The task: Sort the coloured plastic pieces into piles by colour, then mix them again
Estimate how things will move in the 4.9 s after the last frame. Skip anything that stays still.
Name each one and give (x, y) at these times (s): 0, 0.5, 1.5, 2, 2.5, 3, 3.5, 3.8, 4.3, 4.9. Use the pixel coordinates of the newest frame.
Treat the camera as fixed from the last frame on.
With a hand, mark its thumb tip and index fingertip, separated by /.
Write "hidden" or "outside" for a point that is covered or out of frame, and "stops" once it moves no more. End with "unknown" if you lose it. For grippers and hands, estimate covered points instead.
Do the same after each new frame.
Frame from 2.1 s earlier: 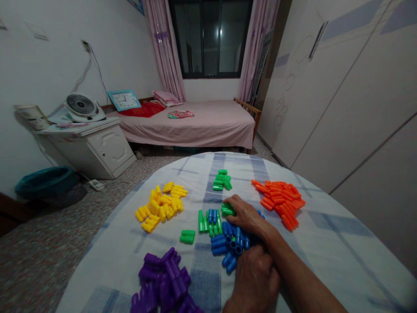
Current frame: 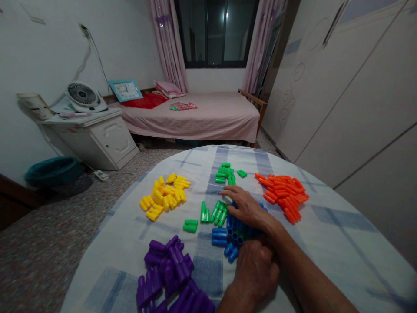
blue plastic pieces: (232, 237) (232, 237) (232, 237) (232, 237) (232, 237) (232, 237) (232, 237) (232, 237) (232, 239) (241, 232)
green double-tube piece: (190, 225) (190, 225) (190, 225) (190, 225) (190, 225) (201, 203) (217, 188) stops
long green tube piece: (205, 213) (205, 213) (204, 216) (211, 205) (220, 187) (220, 187) hidden hidden hidden hidden
bunch of green tube pieces: (219, 214) (220, 216) hidden hidden (222, 180) (222, 180) hidden hidden hidden hidden
green double-tube piece: hidden hidden hidden hidden hidden hidden (243, 234) (242, 234) (238, 220) (232, 185)
left hand: (273, 264)/(278, 259) (274, 267)/(280, 258) (278, 254)/(276, 235) (277, 258)/(283, 246) unknown
right hand: (231, 208)/(220, 196) (224, 218)/(217, 210) (210, 217)/(194, 214) (217, 206)/(209, 202) (193, 226)/(187, 213) (207, 206)/(204, 201) (244, 210)/(239, 207) (250, 233)/(240, 230) (242, 227)/(237, 218) (257, 207)/(255, 196)

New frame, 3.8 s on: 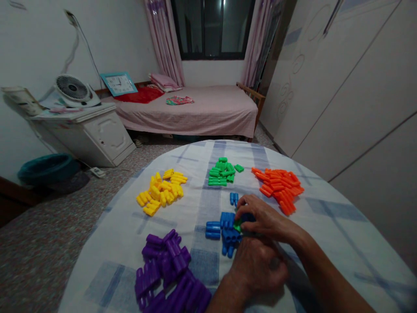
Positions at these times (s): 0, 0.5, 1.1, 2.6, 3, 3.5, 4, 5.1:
purple plastic pieces: (168, 274) (168, 274) (168, 274) (176, 279) (172, 284) outside outside (239, 307)
blue plastic pieces: (231, 231) (227, 231) (236, 224) (245, 229) stops
green double-tube piece: (238, 226) (234, 213) (229, 179) hidden hidden hidden hidden hidden
left hand: (282, 266)/(277, 267) (280, 263)/(277, 264) (280, 260)/(280, 258) (164, 245)/(167, 227) (163, 239)/(170, 224) (203, 265)/(209, 250) (235, 286)/(237, 262) (205, 237)/(201, 218)
right hand: (246, 225)/(237, 222) (239, 220)/(234, 211) (253, 200)/(252, 190) (285, 245)/(275, 233) (205, 274)/(201, 251) (212, 274)/(210, 249) (249, 286)/(240, 261) (267, 235)/(272, 214)

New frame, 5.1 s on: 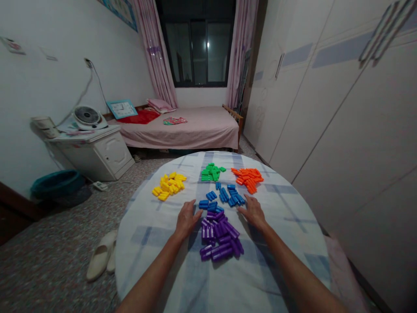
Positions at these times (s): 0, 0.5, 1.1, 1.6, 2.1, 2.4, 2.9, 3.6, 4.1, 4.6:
blue plastic pieces: (222, 198) (217, 197) (218, 194) (218, 196) (219, 197) (217, 198) (214, 195) (214, 191) (212, 193) (214, 197)
left hand: (201, 210)/(197, 200) (208, 208)/(203, 196) (210, 203)/(207, 194) (209, 195)/(208, 189) (207, 188)/(208, 185) (205, 204)/(200, 196) (203, 195)/(203, 192) (205, 193)/(206, 190) (209, 196)/(210, 195) (198, 194)/(199, 188)
right hand: (239, 207)/(243, 195) (227, 203)/(230, 194) (232, 192)/(230, 187) (224, 184)/(222, 181) (228, 184)/(225, 183) (234, 201)/(233, 196) (225, 197)/(217, 189) (220, 180)/(218, 178) (212, 188)/(211, 186) (224, 199)/(219, 197)

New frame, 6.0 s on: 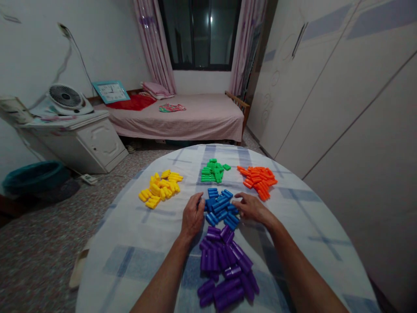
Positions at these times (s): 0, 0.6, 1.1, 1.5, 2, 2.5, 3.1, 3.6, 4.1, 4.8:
yellow plastic pieces: (160, 188) (160, 188) (160, 188) (160, 188) (160, 188) (160, 188) (160, 188) (164, 191) (168, 195) (172, 200)
left hand: (203, 199)/(205, 194) (200, 200)/(202, 197) (235, 242)/(233, 235) (239, 307)/(234, 252) (201, 266)/(205, 242) (193, 251)/(197, 236) (147, 207)/(149, 199) (158, 203)/(157, 195) unknown
right hand: (235, 199)/(235, 196) (258, 246)/(252, 235) (246, 252)/(235, 240) (238, 245)/(232, 229) (243, 227)/(235, 226) (238, 224)/(232, 231) (254, 229)/(247, 229) (254, 228)/(249, 232) stops

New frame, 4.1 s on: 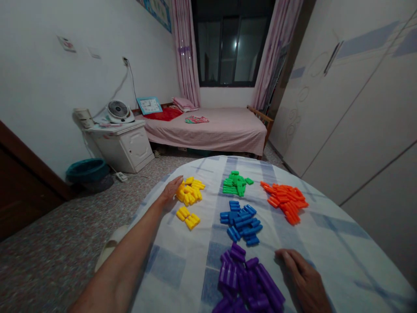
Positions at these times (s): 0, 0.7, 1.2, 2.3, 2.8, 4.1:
yellow plastic pieces: (190, 201) (192, 207) (191, 218) (195, 208) stops
right hand: (282, 253)/(276, 256) (282, 253)/(277, 257) (282, 252)/(276, 259) (282, 251)/(274, 256) (280, 249)/(270, 248) outside

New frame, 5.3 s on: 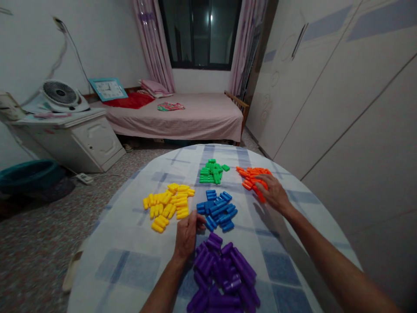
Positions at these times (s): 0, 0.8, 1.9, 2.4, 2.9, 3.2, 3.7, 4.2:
orange plastic pieces: (255, 181) hidden (265, 206) (262, 206) (258, 199) stops

